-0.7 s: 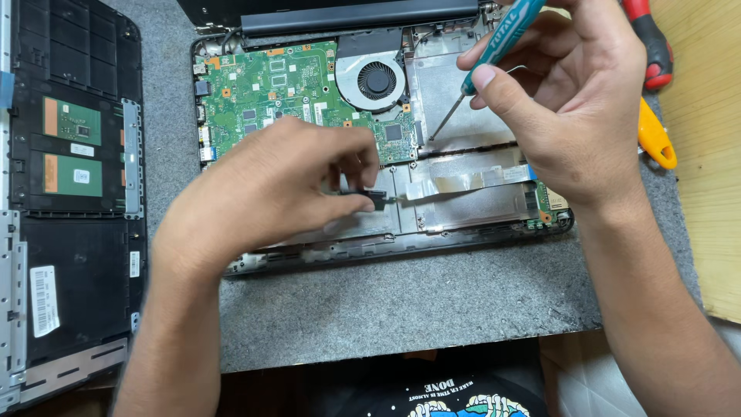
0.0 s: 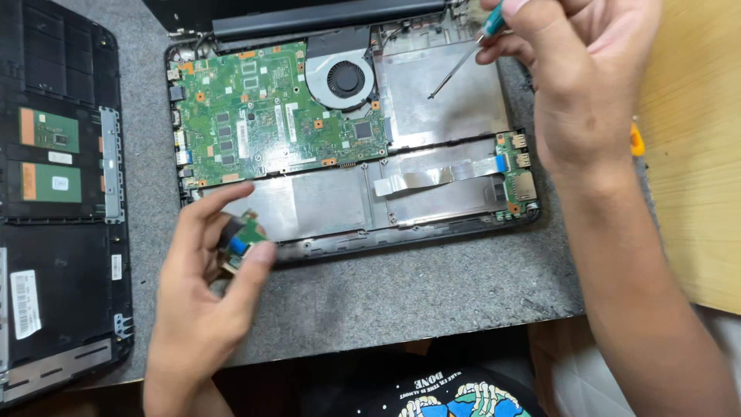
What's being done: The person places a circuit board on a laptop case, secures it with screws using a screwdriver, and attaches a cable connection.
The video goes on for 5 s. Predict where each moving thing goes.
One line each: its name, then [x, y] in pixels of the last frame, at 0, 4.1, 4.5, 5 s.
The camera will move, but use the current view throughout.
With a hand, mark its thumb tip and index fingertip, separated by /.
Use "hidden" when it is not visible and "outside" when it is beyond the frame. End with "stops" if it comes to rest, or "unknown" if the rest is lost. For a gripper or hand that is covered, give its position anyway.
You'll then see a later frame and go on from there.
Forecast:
small green circuit board: [241, 241] hidden hidden [509, 93]
teal screwdriver with red cap: [487, 31] hidden [534, 20] [534, 20]
flat silver ribbon cable: [440, 177] [571, 166] [569, 164] [544, 162]
left hand: [269, 247]/[249, 191] [544, 166]/[531, 161] [545, 159]/[531, 154] [548, 104]/[499, 79]

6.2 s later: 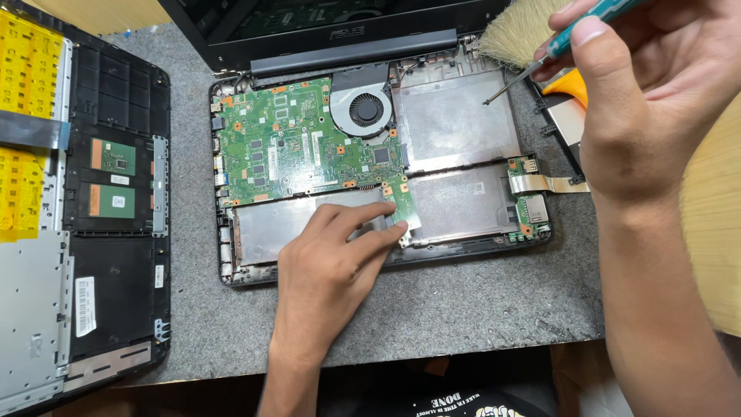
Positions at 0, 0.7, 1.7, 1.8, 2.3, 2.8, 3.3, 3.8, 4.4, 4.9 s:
small green circuit board: [402, 208] [394, 215] [397, 215] [398, 214] [397, 213] [397, 216] [411, 218] [397, 230] [401, 218] [402, 217]
teal screwdriver with red cap: [560, 44] [541, 54] [542, 56] [545, 53] [546, 53] [545, 54] [547, 54] stops
left hand: [393, 235]/[401, 229] [409, 268]/[401, 230] [393, 244]/[393, 208] [401, 250]/[394, 207] [400, 250]/[392, 211] [405, 251]/[395, 203] [395, 247]/[402, 207] [385, 235]/[395, 193] [353, 241]/[393, 222] [397, 249]/[400, 215]
right hand: [589, 13]/outside [572, 23]/outside [568, 28]/[595, 13] [571, 26]/[600, 10] [572, 20]/[579, 33] [574, 19]/[580, 40] [573, 12]/[576, 61] [576, 9]/[579, 58] [583, 3]/[594, 56] [580, 12]/[583, 56]

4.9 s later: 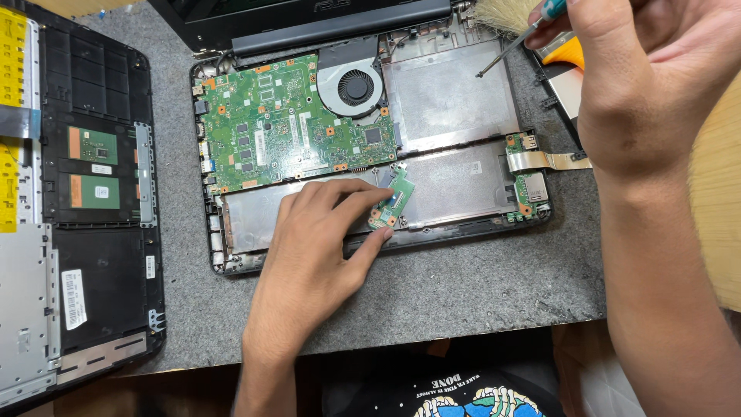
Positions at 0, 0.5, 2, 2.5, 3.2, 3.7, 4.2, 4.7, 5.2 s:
small green circuit board: [394, 199] [392, 196] [384, 203] [385, 205] [380, 201] [390, 199] [413, 203] [414, 201] [366, 228]
teal screwdriver with red cap: [550, 12] [553, 10] [544, 22] [536, 27] [536, 28] [543, 20] [558, 6] stops
left hand: [388, 232]/[392, 197] [392, 224]/[389, 188] [392, 241]/[386, 205] [389, 230]/[385, 201] [383, 232]/[373, 201] [393, 231]/[372, 179] [379, 226]/[368, 191] [394, 223]/[382, 197] [359, 206]/[371, 205]
right hand: outside/[585, 14] outside/[584, 17] outside/[560, 20] outside/[562, 20] outside/[562, 21] outside/[565, 19] outside/[580, 8] outside/[590, 8] outside/[578, 9]

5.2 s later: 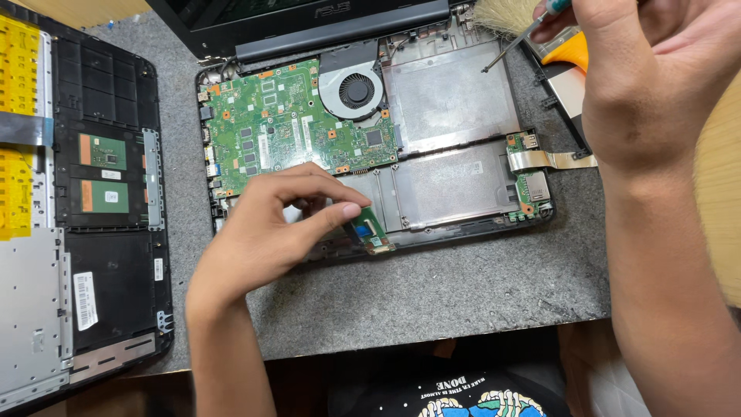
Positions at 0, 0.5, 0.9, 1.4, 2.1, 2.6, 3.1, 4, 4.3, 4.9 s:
small green circuit board: [367, 228] [381, 205] stops
teal screwdriver with red cap: [555, 8] [556, 5] [561, 2] outside [552, 2] [547, 6] [550, 7] [535, 18] [533, 21] [527, 25]
left hand: [360, 206]/[371, 205] [382, 181]/[382, 162] [370, 186]/[373, 167] [380, 235]/[376, 194] [377, 234]/[372, 202] [385, 237]/[385, 200] [387, 234]/[373, 224] [362, 225]/[368, 206] [359, 226]/[366, 205] [386, 237]/[371, 196]
right hand: outside/[573, 7] outside/[572, 3] outside outside outside outside outside outside outside [554, 4]/[533, 6]

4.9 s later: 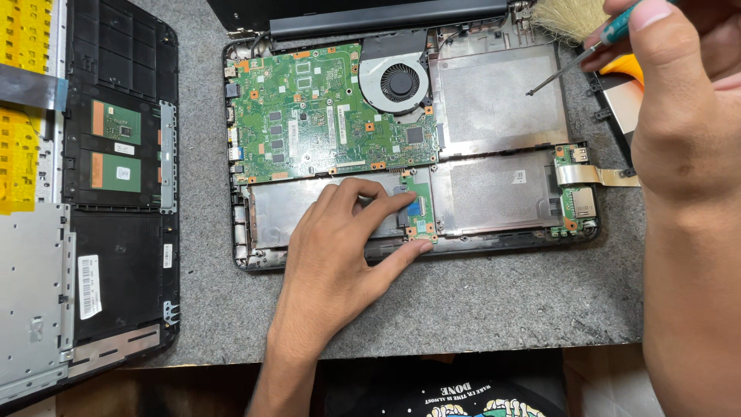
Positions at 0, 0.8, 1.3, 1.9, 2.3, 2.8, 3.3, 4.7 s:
small green circuit board: [418, 206] [424, 206] [424, 209] [422, 203] [419, 223] [424, 215] [404, 215] [471, 381]
teal screwdriver with red cap: [611, 30] [618, 29] [627, 23] [649, 5] [592, 55] [624, 46] [639, 59] [548, 278]
left hand: [425, 242]/[411, 198] [421, 231]/[415, 194] [441, 242]/[423, 181] [436, 240]/[424, 177] [434, 254]/[409, 200] [401, 228]/[424, 216] [427, 211]/[412, 200] [443, 400]/[463, 351]
right hand: [651, 9]/[619, 10] outside/[636, 2] outside [638, 7]/outside [599, 45]/outside [590, 64]/outside [617, 76]/[639, 18] [573, 389]/[583, 374]

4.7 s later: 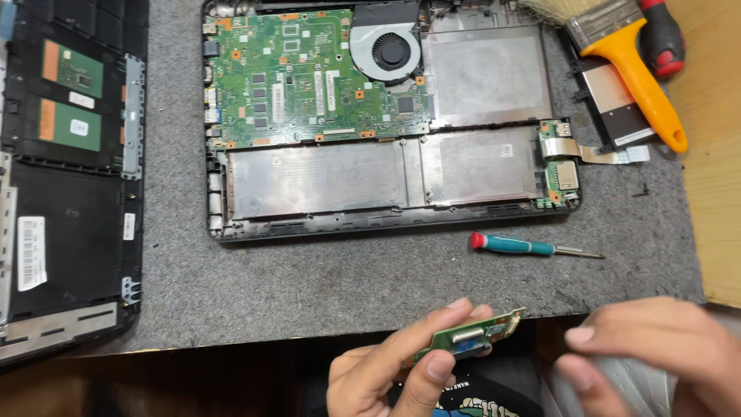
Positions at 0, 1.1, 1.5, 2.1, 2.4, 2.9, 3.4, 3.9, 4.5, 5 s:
small green circuit board: [472, 334] [458, 332] [468, 340] [461, 334] [454, 336] [454, 332] [466, 334] [476, 329] [479, 334] [467, 335]
left hand: [447, 352]/[462, 308] [459, 338]/[452, 289] [456, 342]/[458, 291] [444, 337]/[441, 288] [435, 337]/[432, 284] [440, 335]/[436, 284] [457, 335]/[464, 302] [491, 335]/[469, 270] [487, 344]/[447, 285] [467, 343]/[421, 288]
right hand: [561, 351]/[571, 334] [487, 337]/[478, 309] [514, 328]/[494, 308] [479, 367]/[472, 331] [474, 375]/[460, 339] [466, 369]/[473, 342] [474, 363]/[474, 340] [495, 351]/[505, 334] [512, 345]/[519, 332] [484, 373]/[511, 369]

